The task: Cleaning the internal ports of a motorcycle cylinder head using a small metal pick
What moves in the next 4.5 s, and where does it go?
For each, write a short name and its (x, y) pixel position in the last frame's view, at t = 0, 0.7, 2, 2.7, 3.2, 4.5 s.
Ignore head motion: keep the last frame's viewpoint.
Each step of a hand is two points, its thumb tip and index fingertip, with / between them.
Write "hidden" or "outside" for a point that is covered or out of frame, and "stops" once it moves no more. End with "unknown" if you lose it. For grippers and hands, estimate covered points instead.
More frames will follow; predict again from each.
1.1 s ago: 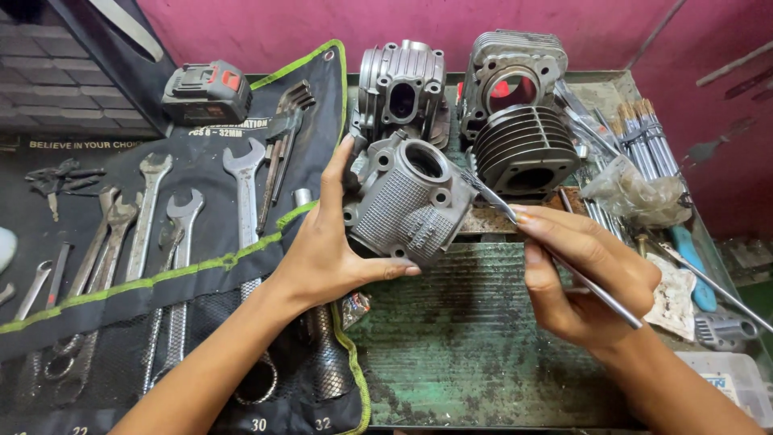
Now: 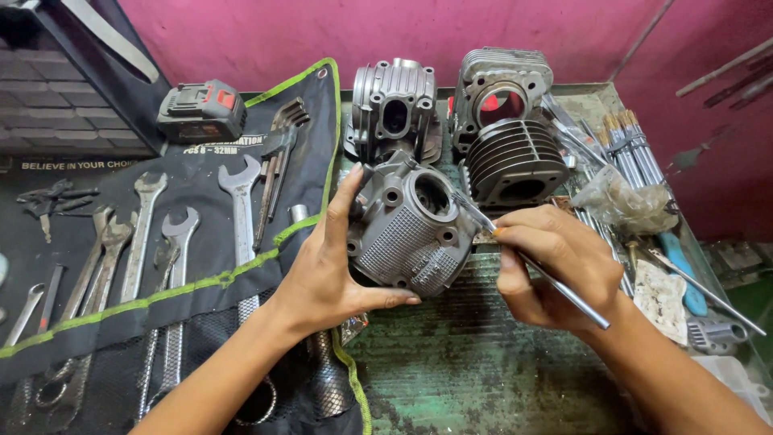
gray cylinder head with textured side: (411, 227) (420, 237) (430, 243) (432, 244) (432, 245) (426, 251)
long thin metal pick: (529, 257) (528, 255) (548, 268) (596, 262) (629, 238) (605, 278)
left hand: (409, 305)/(355, 175) (435, 314)/(369, 200) (449, 316)/(391, 222) (450, 319)/(399, 228) (447, 320)/(397, 228) (416, 331)/(389, 229)
right hand: (508, 251)/(500, 234) (506, 251)/(498, 233) (522, 265)/(512, 245) (556, 254)/(547, 239) (604, 232)/(577, 237) (557, 266)/(548, 254)

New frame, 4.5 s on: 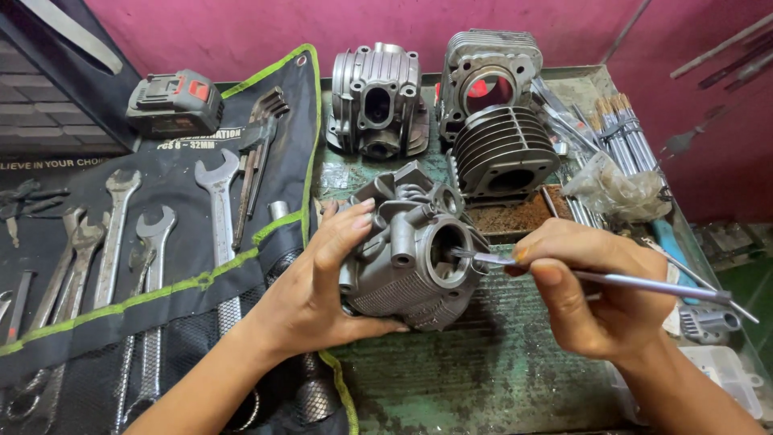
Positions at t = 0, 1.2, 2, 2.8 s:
gray cylinder head with textured side: (406, 249) (393, 234) stops
long thin metal pick: (592, 277) (534, 285) (464, 283) (456, 273)
left hand: (399, 331)/(364, 227) (387, 322)/(328, 179) (370, 312)/(350, 197) (372, 311)/(350, 194)
right hand: (541, 265)/(532, 252) (516, 290)/(494, 259) (451, 295)/(435, 278) (440, 271)/(440, 272)

